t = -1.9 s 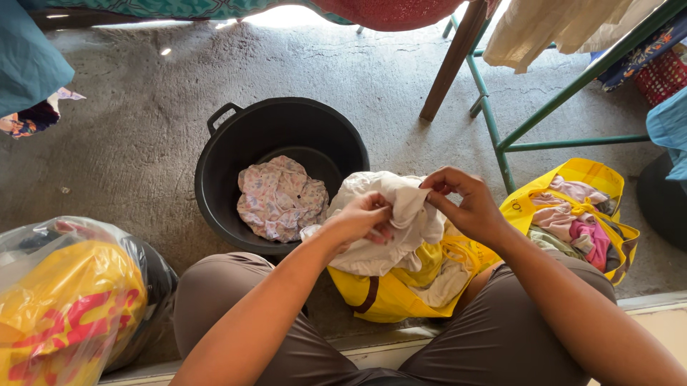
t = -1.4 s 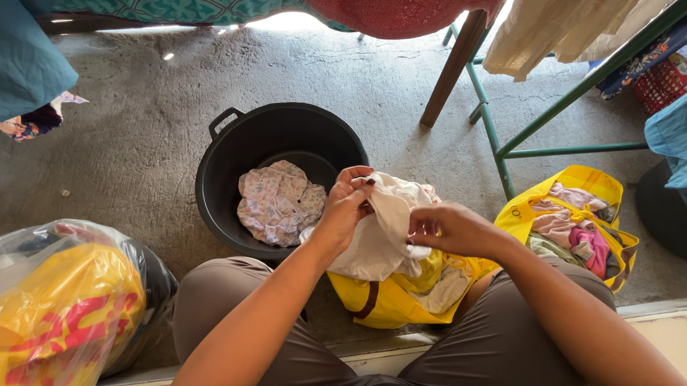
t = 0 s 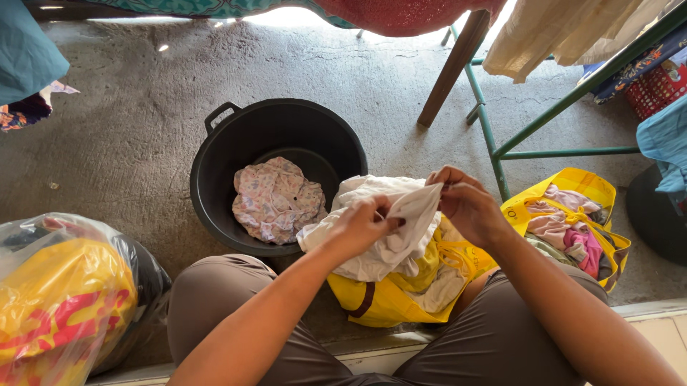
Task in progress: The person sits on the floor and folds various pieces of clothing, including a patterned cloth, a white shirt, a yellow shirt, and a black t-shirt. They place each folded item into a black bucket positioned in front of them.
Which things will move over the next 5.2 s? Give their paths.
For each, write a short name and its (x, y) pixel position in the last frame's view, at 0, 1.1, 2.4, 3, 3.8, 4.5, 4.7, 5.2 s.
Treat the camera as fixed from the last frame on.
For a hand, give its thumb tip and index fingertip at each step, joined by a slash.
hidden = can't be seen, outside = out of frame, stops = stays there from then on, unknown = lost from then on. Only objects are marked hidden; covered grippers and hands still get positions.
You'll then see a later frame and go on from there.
white shirt with small red print: (386, 227) (349, 196) (319, 189) (358, 230) (355, 209) (380, 221) (382, 217) (392, 212)
left hand: (402, 226)/(394, 218) (252, 117)/(261, 126) (207, 113)/(223, 120) (401, 229)/(380, 178) (294, 156)/(306, 155) (389, 214)/(363, 194) (355, 207)/(355, 197) (354, 176)/(364, 172)
right hand: (448, 189)/(440, 189) (431, 182)/(438, 167) (389, 223)/(389, 225) (395, 204)/(390, 189) (406, 201)/(402, 195) (432, 176)/(418, 173) (444, 169)/(430, 164) (441, 168)/(446, 153)

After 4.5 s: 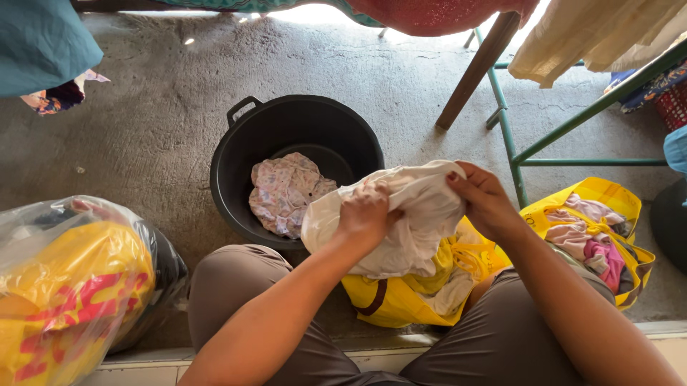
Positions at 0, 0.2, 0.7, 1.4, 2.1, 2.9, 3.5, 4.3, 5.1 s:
white shirt with small red print: (397, 220) (400, 215) (413, 211) (393, 215) (402, 213) (394, 219) (423, 221) (304, 204) (296, 184)
yellow shirt with cartoon print: (435, 270) (435, 270) (435, 270) (435, 270) (435, 270) (435, 270) (435, 270) (435, 270) (414, 246)
left hand: (407, 213)/(381, 192) (372, 205)/(372, 194) (373, 172)/(383, 170) (378, 163)/(376, 154) (383, 181)/(390, 177) (398, 178)/(401, 185) (427, 233)/(410, 225) (325, 136)/(316, 116) (391, 207)/(378, 193)
right hand: (453, 176)/(439, 172) (465, 169)/(451, 164) (463, 167)/(468, 152) (429, 198)/(424, 191) (479, 180)/(469, 181) (439, 190)/(434, 183) (530, 160)/(515, 160) (463, 173)/(454, 176) (427, 250)/(433, 230)

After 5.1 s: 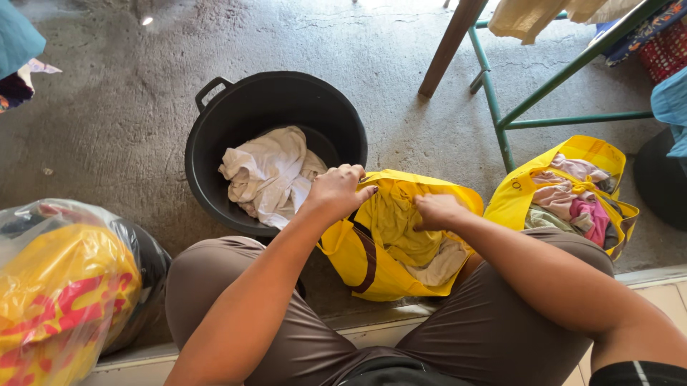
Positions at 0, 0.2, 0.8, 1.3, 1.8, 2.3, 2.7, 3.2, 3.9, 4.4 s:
yellow shirt with cartoon print: (401, 227) (406, 226) (447, 181) (367, 202) (376, 197) (377, 198) (376, 166) (391, 167) (386, 158) (367, 169)
left hand: (374, 190)/(360, 176) (378, 191)/(363, 176) (389, 175)/(396, 164) (385, 173)/(390, 167) (369, 149)/(365, 152) (362, 143)/(360, 147) (286, 115)/(288, 118) (334, 136)/(330, 129) (348, 144)/(366, 138) (335, 128)/(332, 116)
right hand: (414, 230)/(420, 209) (405, 220)/(409, 213) (524, 113)/(505, 108) (403, 199)/(401, 166) (418, 164)/(405, 161) (428, 152)/(416, 152) (516, 109)/(506, 103) (491, 122)/(483, 106) (438, 148)/(430, 115) (425, 160)/(412, 159)

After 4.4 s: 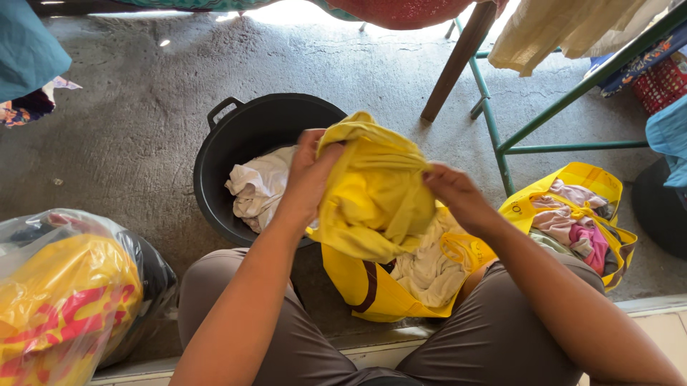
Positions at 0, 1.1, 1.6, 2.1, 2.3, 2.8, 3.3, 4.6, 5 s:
yellow shirt with cartoon print: (374, 188) (387, 202) (373, 185) (376, 196) (375, 195) (362, 191) (404, 208) (398, 211) (391, 222)
left hand: (342, 147)/(339, 136) (372, 170)/(385, 168) (319, 142)/(338, 136) (352, 160)/(376, 159) (345, 158)/(371, 157) (321, 142)/(333, 143) (403, 200)/(395, 189) (401, 223)/(391, 224) (403, 205)/(393, 197)
right hand: (427, 179)/(415, 177) (419, 184)/(417, 180) (463, 170)/(461, 168) (388, 211)/(383, 205) (390, 228)/(376, 215) (423, 187)/(420, 185) (428, 178)/(424, 178) (442, 170)/(436, 167) (422, 188)/(421, 179)

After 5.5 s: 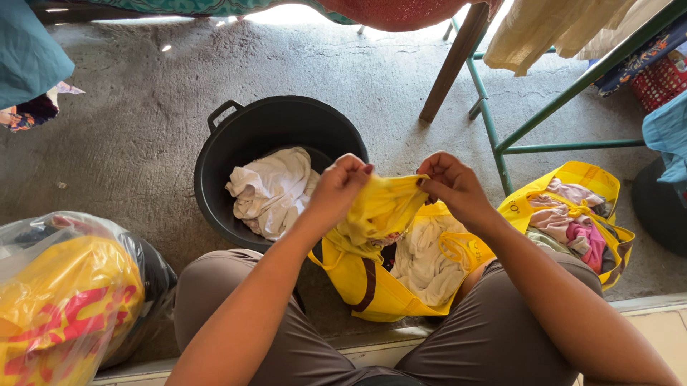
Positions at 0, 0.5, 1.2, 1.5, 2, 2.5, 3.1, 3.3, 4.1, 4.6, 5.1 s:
yellow shirt with cartoon print: (376, 212) (380, 202) (359, 201) (353, 199) (344, 197) (335, 194) (347, 181) (354, 189) (363, 198) (365, 205) (359, 195)
left hand: (378, 172)/(367, 178) (347, 182)/(344, 171) (319, 148)/(336, 146) (309, 147)/(330, 146) (302, 142)/(328, 143) (289, 137)/(313, 134) (256, 122)/(264, 121) (306, 135)/(291, 122) (347, 159)/(357, 166) (374, 198)/(372, 180) (366, 166)/(372, 175)
right hand: (422, 184)/(421, 174) (441, 169)/(443, 163) (408, 206)/(403, 199) (386, 218)/(376, 208) (374, 231)/(369, 223) (374, 262)/(363, 246) (460, 153)/(456, 144) (449, 161)/(452, 155) (404, 194)/(402, 190) (422, 173)/(418, 173) (395, 194)/(396, 198)

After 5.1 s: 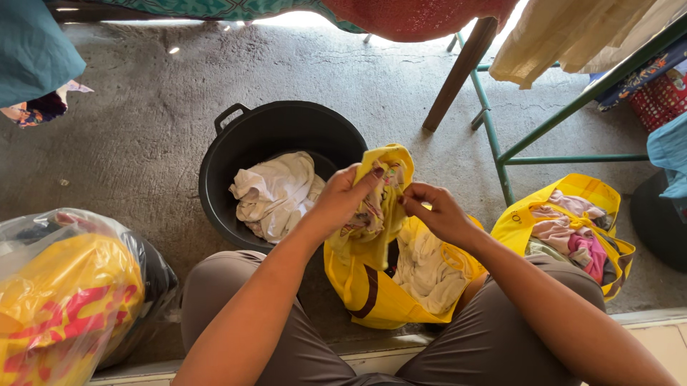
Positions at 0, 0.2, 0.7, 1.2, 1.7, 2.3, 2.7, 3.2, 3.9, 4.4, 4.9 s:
yellow shirt with cartoon print: (374, 204) (370, 200) (335, 185) (270, 188) (286, 184) stops
plain white garment: (429, 268) (429, 268) (429, 268) (429, 268) (427, 262) (469, 197) (445, 192) (423, 208) (407, 209) (387, 209) (407, 218)
left hand: (376, 174)/(381, 182) (350, 158)/(359, 162) (287, 141)/(269, 134) (337, 167)/(316, 153) (382, 210)/(363, 192) (404, 220)/(408, 220) (351, 163)/(369, 147) (357, 159)/(344, 141) (333, 153)/(335, 136) (286, 137)/(287, 124) (375, 203)/(384, 191)
right hand: (402, 202)/(404, 206) (423, 193)/(427, 196) (434, 185)/(436, 181) (419, 233)/(416, 223) (408, 249)/(416, 240) (567, 147)/(530, 135) (424, 224)/(421, 170) (417, 214)/(417, 173) (434, 228)/(425, 201) (434, 241)/(430, 227) (403, 238)/(399, 186)

